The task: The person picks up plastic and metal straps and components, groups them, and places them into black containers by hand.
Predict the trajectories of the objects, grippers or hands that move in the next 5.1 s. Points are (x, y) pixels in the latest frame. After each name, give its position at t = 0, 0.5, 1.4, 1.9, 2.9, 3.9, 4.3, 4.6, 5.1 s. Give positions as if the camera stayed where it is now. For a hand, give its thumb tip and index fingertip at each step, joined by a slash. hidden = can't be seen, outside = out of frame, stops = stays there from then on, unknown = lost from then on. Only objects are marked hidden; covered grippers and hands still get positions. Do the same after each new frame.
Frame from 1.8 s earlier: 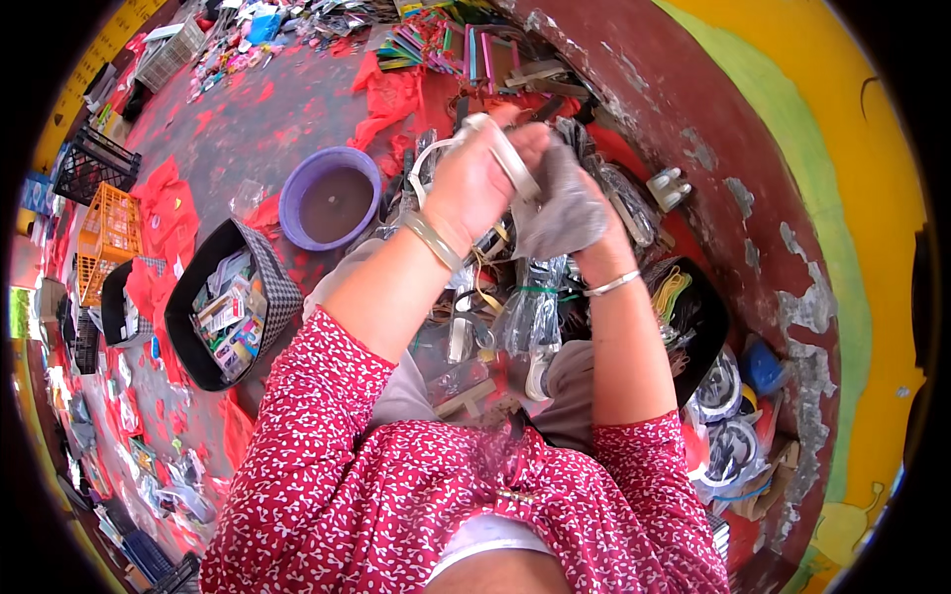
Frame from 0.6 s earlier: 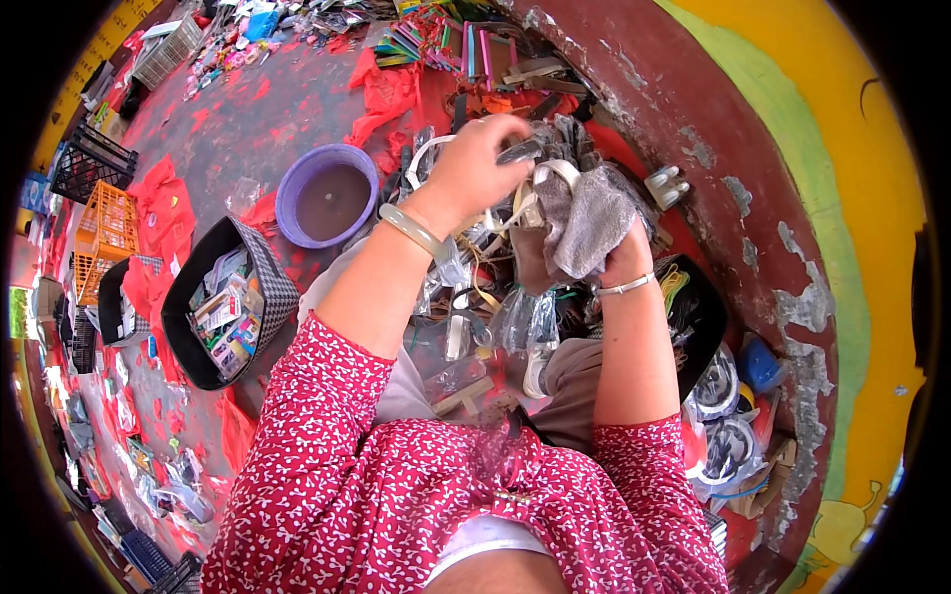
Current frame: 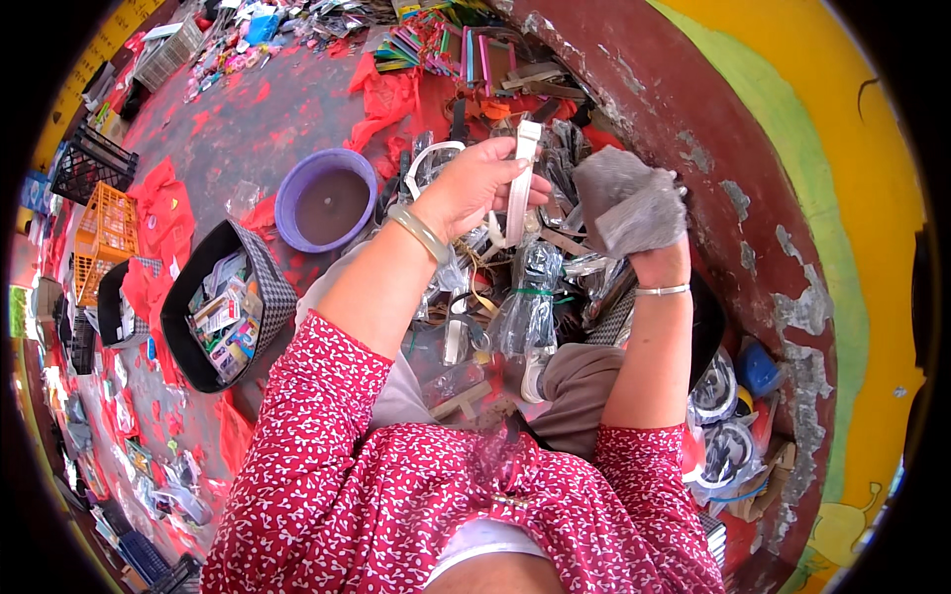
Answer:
white strap with metal clasp: (520, 186) (587, 173) (522, 178) (534, 173) (541, 176) (532, 197) (533, 188) (535, 164) (552, 171)
grey wiping cloth: (627, 203) (573, 225) (541, 243) (551, 235) (551, 235) (569, 230) (555, 206) (552, 218) (557, 222)
left hand: (528, 161)/(539, 154) (550, 184)/(558, 160) (517, 129)/(540, 144) (536, 144)/(558, 165) (545, 159)/(561, 174) (512, 123)/(539, 141) (535, 146)/(558, 163) (549, 158)/(567, 171) (563, 173)/(583, 178)
right hand: (662, 178)/(636, 161) (584, 190)/(571, 177) (534, 213)/(517, 215) (555, 197)/(535, 192) (557, 190)/(538, 184) (586, 187)/(568, 184) (571, 196)/(561, 174) (573, 202)/(556, 183) (558, 203)/(550, 183)

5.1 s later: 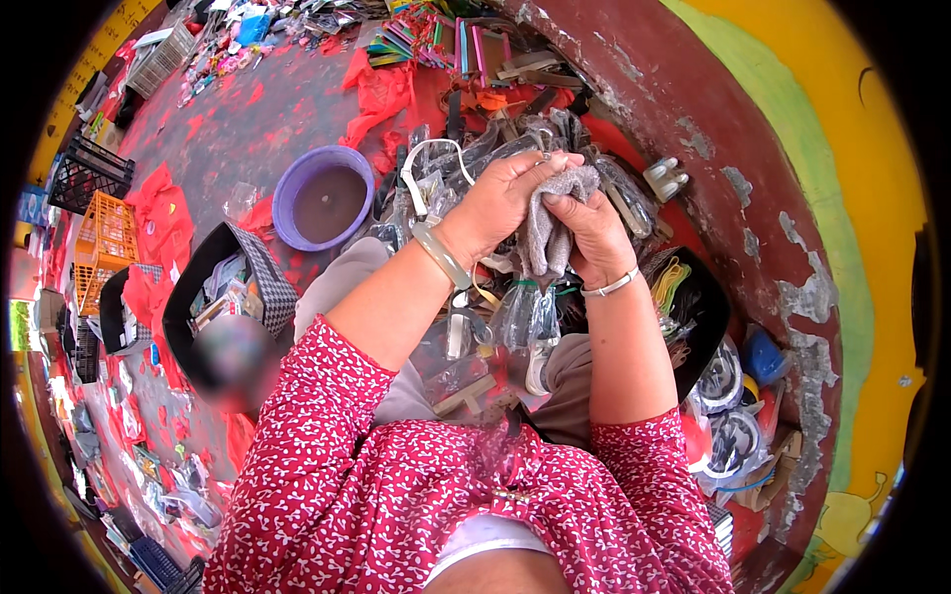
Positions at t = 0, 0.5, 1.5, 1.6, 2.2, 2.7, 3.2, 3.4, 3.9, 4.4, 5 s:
white strap with metal clasp: (547, 160) (521, 158) (545, 150) (560, 131) (540, 165) (505, 119) (523, 155) (506, 151) (508, 143) (488, 131) (503, 145)
grey wiping cloth: (554, 212) (534, 209) (617, 280) (614, 261) (542, 209) (534, 210) (536, 217) (526, 214) (509, 206) (522, 208) (535, 210)
left hand: (558, 161)/(579, 166) (521, 131)/(540, 158) (403, 79)/(434, 84) (414, 89)/(447, 98) (540, 148)/(562, 164) (523, 127)/(544, 148) (531, 136)/(548, 158) (522, 137)/(539, 160) (510, 132)/(526, 154) (519, 136)/(535, 155) (523, 137)/(545, 163)
right hand: (554, 193)/(546, 172) (524, 193)/(512, 177) (644, 276)/(618, 221) (638, 257)/(614, 210) (545, 188)/(535, 180) (528, 189)/(516, 173) (528, 194)/(521, 178) (520, 196)/(513, 177) (532, 161)/(507, 144) (520, 172)/(512, 165) (532, 180)/(519, 169)

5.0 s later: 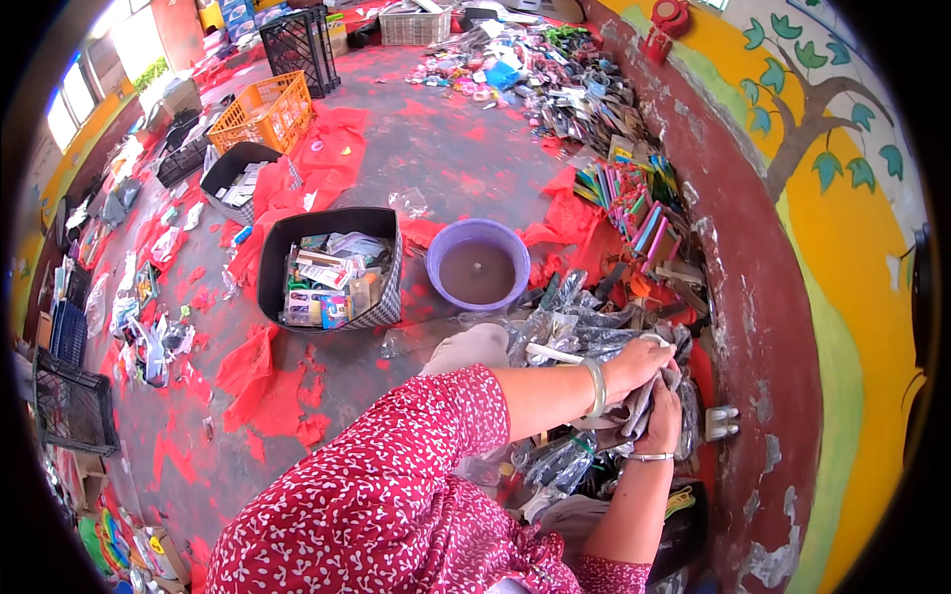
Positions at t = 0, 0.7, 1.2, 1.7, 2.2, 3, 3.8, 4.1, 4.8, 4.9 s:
white strap with metal clasp: (657, 343) (665, 394) (641, 424) (674, 410) (682, 372) (642, 384) (687, 398) (656, 412) (661, 367) (658, 371)
grey wiping cloth: (645, 398) (623, 479) (591, 549) (666, 524) (652, 412) (598, 483) (671, 449) (664, 439) (661, 421) (671, 419)
left hand: (674, 348)/(674, 372) (684, 331)/(685, 350) (654, 308)/(657, 324) (649, 320)/(655, 358) (688, 366)/(689, 385) (665, 313)/(667, 327) (682, 337)/(685, 386) (687, 343)/(700, 372) (685, 368)/(700, 413) (687, 377)/(700, 415)
right hand: (658, 378)/(652, 364) (648, 449)/(642, 446) (620, 536)/(613, 531) (701, 509)/(699, 498) (672, 388)/(666, 381) (621, 455)/(613, 451) (678, 441)/(682, 427) (673, 434)/(672, 425) (651, 427)/(678, 400) (662, 424)/(683, 401)

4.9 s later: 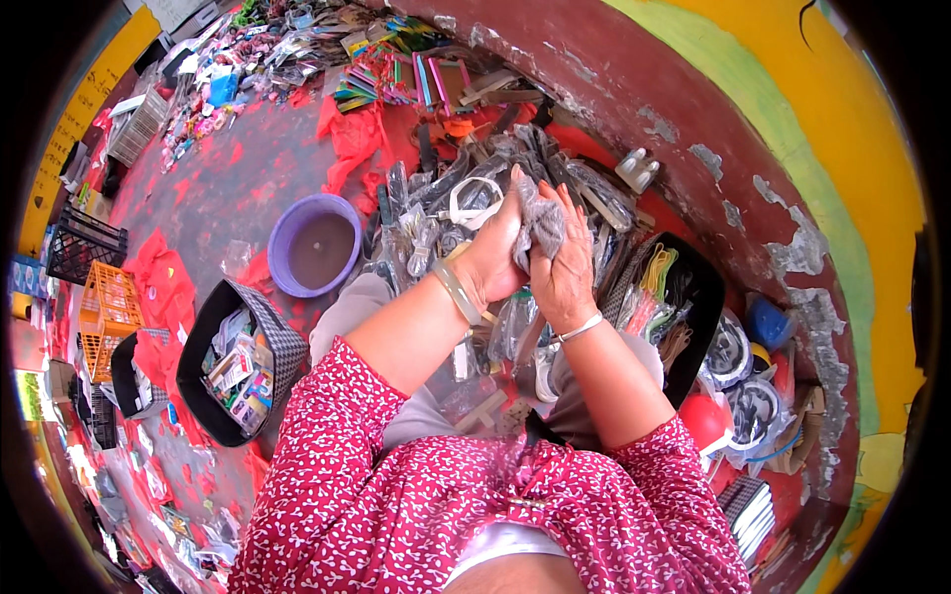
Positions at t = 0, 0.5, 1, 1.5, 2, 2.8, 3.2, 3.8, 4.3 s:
white strap with metal clasp: (478, 196) (530, 259) (490, 188) (491, 210) (464, 213) (424, 235) (376, 249) (387, 227) (387, 232)
grey wiping cloth: (539, 224) (617, 212) (532, 262) (518, 261) (526, 288) (523, 240) (450, 295) (466, 266) (458, 260)
left hand: (514, 175)/(569, 194) (526, 186)/(552, 207) (503, 175)/(535, 187) (461, 148)/(481, 169) (390, 128)/(400, 139) (385, 192)/(406, 200) (389, 232)/(422, 240) (409, 200)/(444, 219) (431, 217)/(443, 217)
right hand: (535, 237)/(535, 198) (653, 202)/(625, 181) (526, 239)/(516, 233) (509, 250)/(499, 245) (518, 282)/(504, 278) (546, 219)/(524, 225) (469, 254)/(429, 261) (456, 243)/(441, 241) (451, 229)/(437, 230)

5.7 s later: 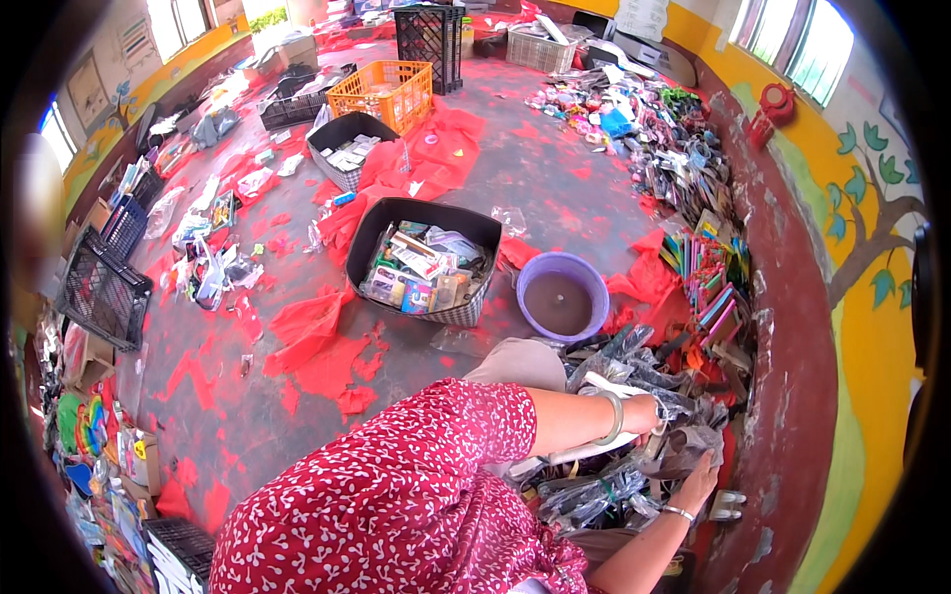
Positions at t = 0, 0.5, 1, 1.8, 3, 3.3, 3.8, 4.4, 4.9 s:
white strap with metal clasp: (624, 392) (631, 395) (645, 404) (649, 438) (648, 446) (643, 447) (640, 448) (630, 455) (637, 419)
grey wiping cloth: (689, 450) (708, 425) (643, 459) (643, 465) (629, 479) (626, 479) (622, 479) (616, 486) (613, 473)
left hand: (656, 423)/(655, 424) (650, 440)/(656, 438) (628, 470)/(636, 465) (627, 453)/(628, 446) (620, 464)/(623, 455) (615, 458)/(617, 451) (610, 458)/(612, 449) (609, 459)/(614, 449) (601, 450)/(605, 438)
right hand: (716, 448)/(711, 448) (705, 444)/(705, 438) (644, 453)/(653, 431) (650, 460)/(644, 448) (638, 460)/(629, 462) (633, 461)/(625, 458) (629, 466)/(624, 454) (627, 460)/(618, 455) (619, 446)/(614, 449)

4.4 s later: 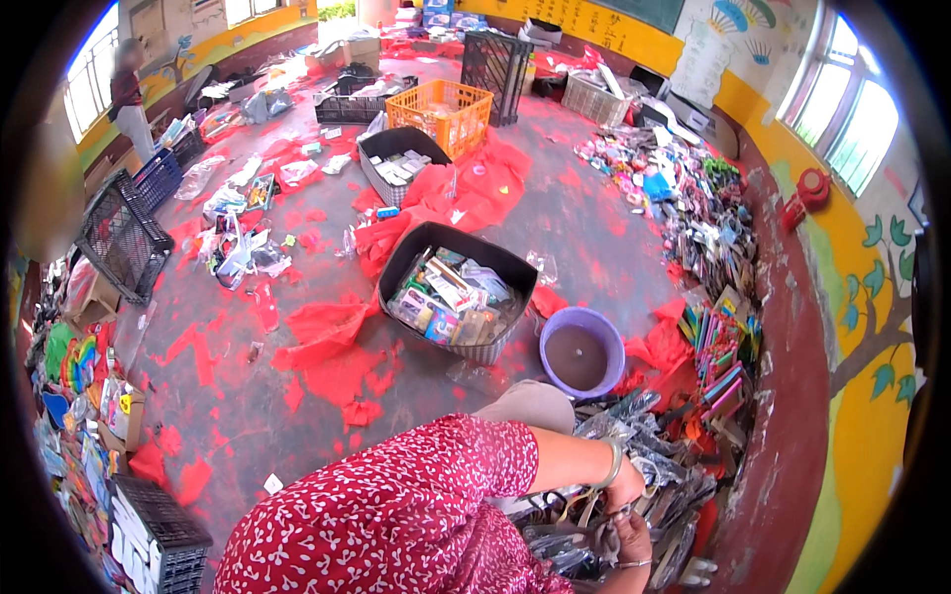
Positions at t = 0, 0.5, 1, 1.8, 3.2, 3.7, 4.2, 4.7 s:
white strap with metal clasp: (624, 514) (636, 482) (634, 477) (636, 482) (637, 485) (638, 540) (634, 538) (717, 523)
grey wiping cloth: (606, 541) (605, 528) (601, 526) (602, 530) (603, 578) outside outside outside
left hand: (604, 515)/(610, 507) (598, 506)/(603, 495) (591, 503)/(601, 492) (595, 505)/(601, 496) (612, 544)/(619, 541) (649, 488)/(657, 484) (644, 298)/(637, 294) (675, 379)/(684, 361)
right hand: (622, 518)/(613, 513) (616, 504)/(610, 506) (609, 502)/(602, 503) (607, 508)/(603, 505) (611, 559)/(613, 558) outside outside outside

